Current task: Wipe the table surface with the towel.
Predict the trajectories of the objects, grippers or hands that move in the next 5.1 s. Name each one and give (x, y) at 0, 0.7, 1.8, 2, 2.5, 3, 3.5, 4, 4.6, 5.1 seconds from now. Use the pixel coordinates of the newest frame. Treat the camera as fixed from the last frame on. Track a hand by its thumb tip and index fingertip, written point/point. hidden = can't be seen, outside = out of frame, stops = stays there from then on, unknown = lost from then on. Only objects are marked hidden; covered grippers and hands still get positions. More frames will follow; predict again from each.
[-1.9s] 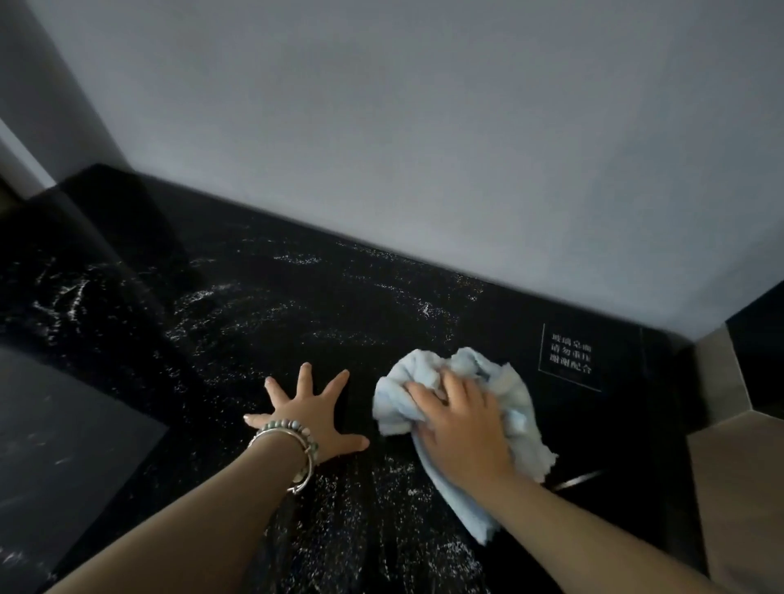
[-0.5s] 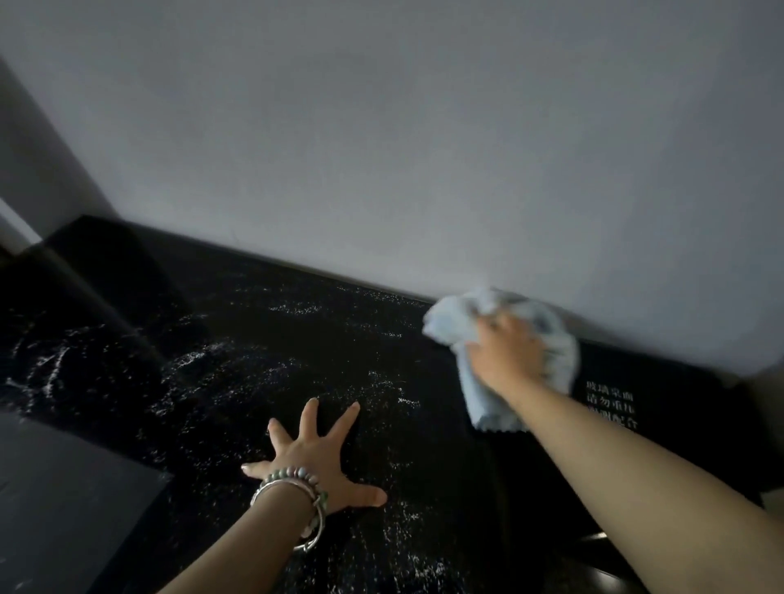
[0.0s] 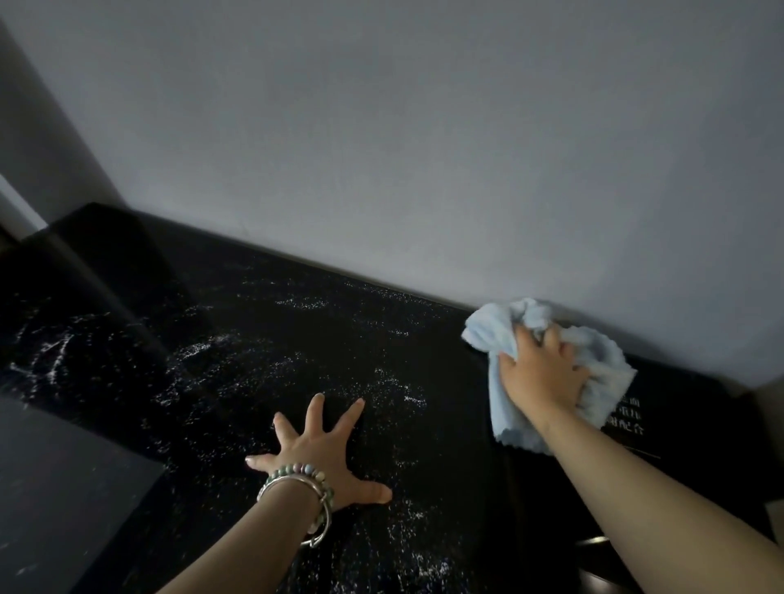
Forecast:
light blue towel: (545, 367) (553, 368) (552, 362) (498, 398) (456, 477) (479, 541) (523, 514) outside (582, 564) outside
left hand: (392, 494)/(360, 395) (392, 491)/(361, 394) (393, 491)/(359, 394) (393, 491)/(359, 396) (362, 533)/(334, 456) (337, 578)/(325, 501) outside/(320, 546) outside/(326, 564) outside/(327, 592) outside
right hand: (504, 349)/(516, 323) (523, 354)/(533, 333) (515, 344)/(522, 316) (459, 387)/(459, 359) (411, 476)/(405, 443) (435, 539)/(425, 495) (484, 490)/(483, 464) outside/(381, 580) (542, 539)/(530, 500) (611, 588)/(605, 545)

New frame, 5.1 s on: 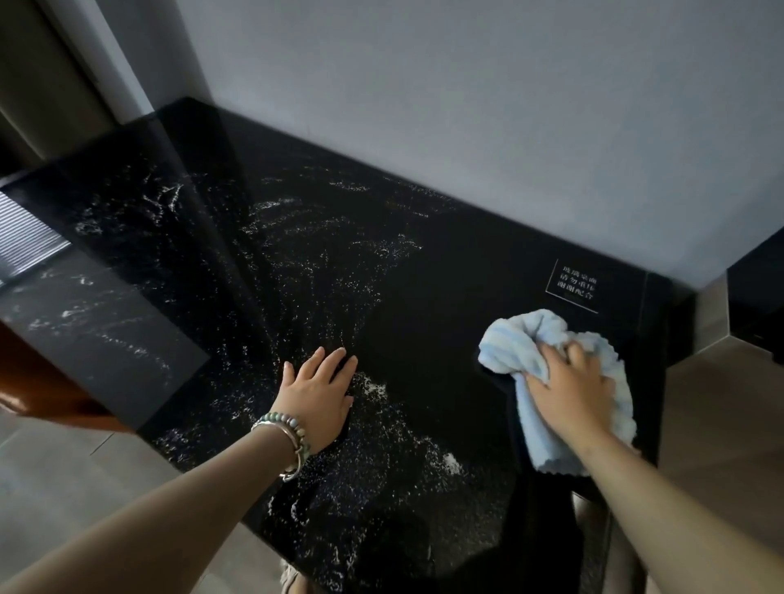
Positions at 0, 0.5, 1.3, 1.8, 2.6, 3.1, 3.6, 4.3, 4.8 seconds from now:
light blue towel: (557, 382) (561, 404) (580, 409) (581, 407) (624, 327) (621, 345) (556, 363) (491, 332) (437, 326)
left hand: (351, 389)/(353, 348) (352, 399)/(358, 358) (353, 402)/(359, 363) (355, 411)/(362, 370) (379, 364)/(378, 341) (380, 363)/(380, 339) (377, 364)/(378, 339) (359, 353)/(365, 324) (348, 342)/(354, 317)
right hand: (533, 364)/(537, 347) (530, 378)/(545, 361) (542, 387)/(560, 360) (547, 380)/(565, 356) (609, 304)/(613, 280) (611, 313)/(609, 319) (535, 345)/(544, 330) (490, 315)/(485, 313) (419, 309)/(407, 295)

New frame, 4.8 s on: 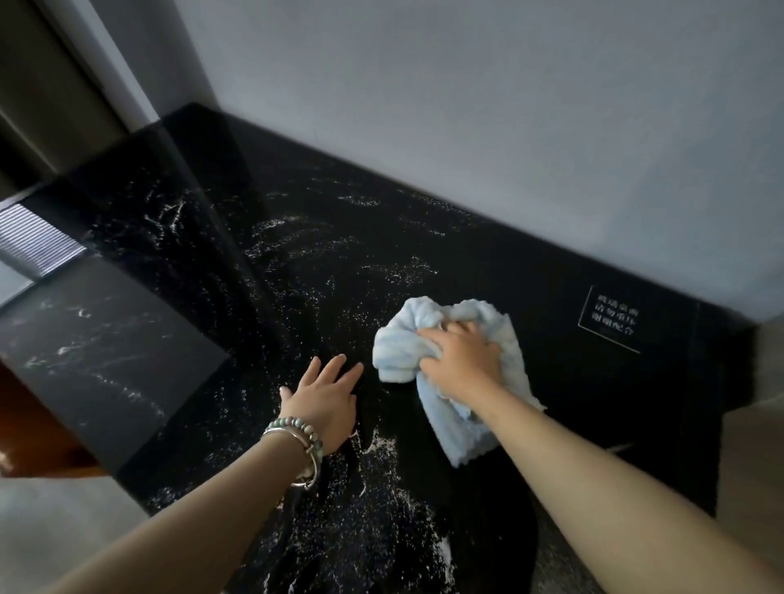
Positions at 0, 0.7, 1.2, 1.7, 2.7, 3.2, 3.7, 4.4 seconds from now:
light blue towel: (453, 367) (621, 448) (607, 585) outside outside outside outside outside
left hand: (354, 387)/(361, 355) (342, 443)/(356, 401) (309, 498)/(336, 451) (227, 503)/(264, 462) (189, 503)/(228, 460) (171, 500)/(219, 456) (168, 504)/(217, 463) (238, 465)/(258, 419)
right hand: (433, 348)/(420, 330) (586, 424)/(595, 397) (562, 532)/(593, 513) outside/(509, 591) (324, 582)/(349, 530) outside/(248, 561) outside/(193, 549) outside

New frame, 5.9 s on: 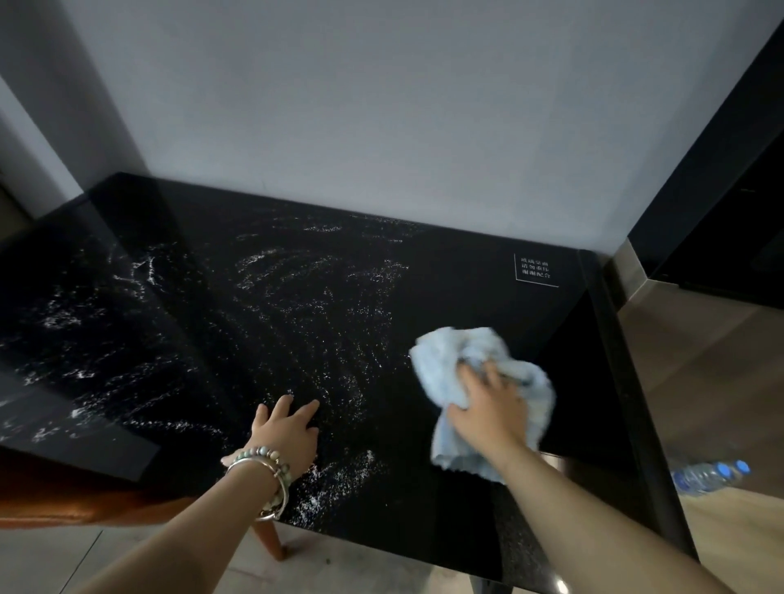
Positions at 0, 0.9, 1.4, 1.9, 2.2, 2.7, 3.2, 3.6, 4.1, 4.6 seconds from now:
light blue towel: (480, 394) (560, 376) (691, 395) (574, 360) (431, 366) (437, 367) (410, 398) (452, 386) (435, 420) (407, 467)
left hand: (310, 428)/(310, 411) (309, 426)/(312, 390) (316, 420)/(313, 391) (305, 421)/(312, 389) (307, 417)/(316, 387) (303, 414)/(314, 391) (306, 422)/(317, 391) (280, 425)/(280, 388) (266, 443)/(275, 402) (250, 463)/(272, 421)
right hand: (456, 391)/(459, 355) (537, 367)/(546, 344) (674, 407)/(708, 379) (530, 361)/(553, 336) (438, 358)/(425, 353) (420, 369)/(415, 347) (399, 405)/(384, 385) (406, 385)/(427, 363) (396, 407)/(411, 388) (371, 454)/(379, 437)

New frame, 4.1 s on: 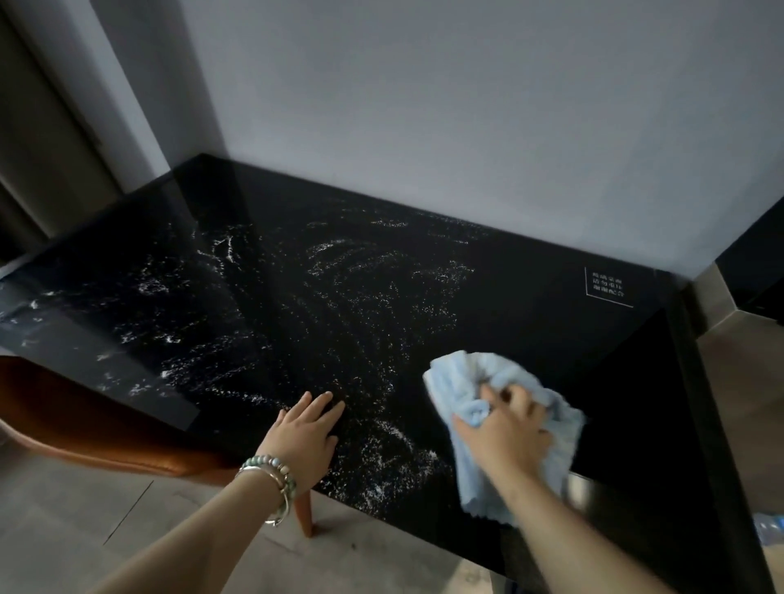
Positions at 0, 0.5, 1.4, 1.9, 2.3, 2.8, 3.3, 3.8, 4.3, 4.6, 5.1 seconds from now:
light blue towel: (500, 429) (472, 472) (370, 511) (348, 500) (394, 481) (444, 460) (509, 346) (457, 276) (456, 274) (530, 253) (487, 231)
left hand: (334, 427)/(343, 389) (319, 444)/(339, 406) (278, 472)/(301, 422) (266, 462)/(293, 424) (269, 461)/(296, 426) (290, 434)/(311, 403) (350, 334)/(353, 312) (363, 285)/(364, 272) (372, 261)/(376, 249) stops
right hand: (461, 410)/(475, 392) (438, 454)/(444, 437) (338, 506)/(345, 487) (310, 517)/(315, 482) unknown

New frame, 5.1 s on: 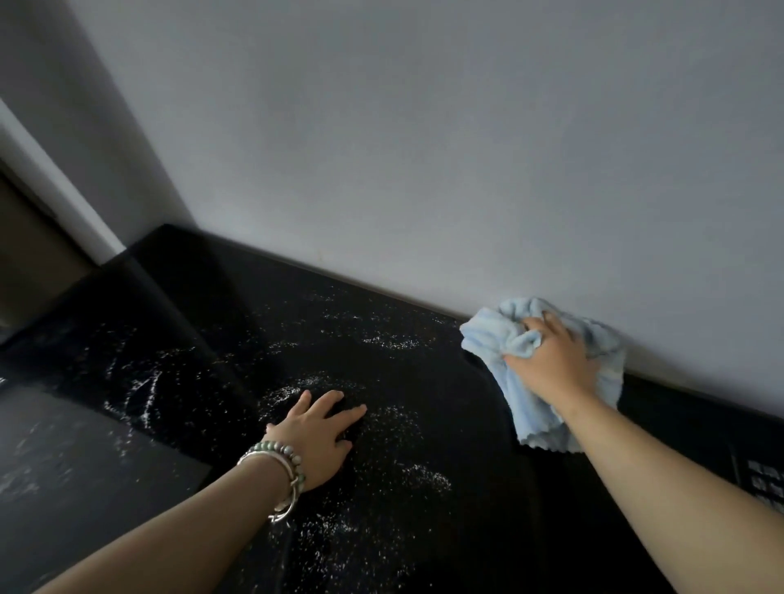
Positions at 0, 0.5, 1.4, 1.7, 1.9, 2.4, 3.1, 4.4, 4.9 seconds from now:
light blue towel: (545, 367) (518, 351) (454, 454) (499, 405) (451, 499) (456, 530) outside outside outside
left hand: (350, 436)/(367, 397) (351, 438)/(366, 397) (343, 436)/(360, 398) (330, 473)/(347, 427) (329, 477)/(346, 430) (316, 515)/(337, 464) (277, 590)/(306, 527) outside/(293, 550) outside/(291, 548)
right hand: (515, 334)/(518, 327) (492, 323)/(493, 309) (432, 428)/(428, 436) (463, 391)/(466, 362) (415, 507)/(401, 475) (426, 528)/(413, 493) (443, 575)/(440, 540) outside/(487, 574) outside/(508, 550)

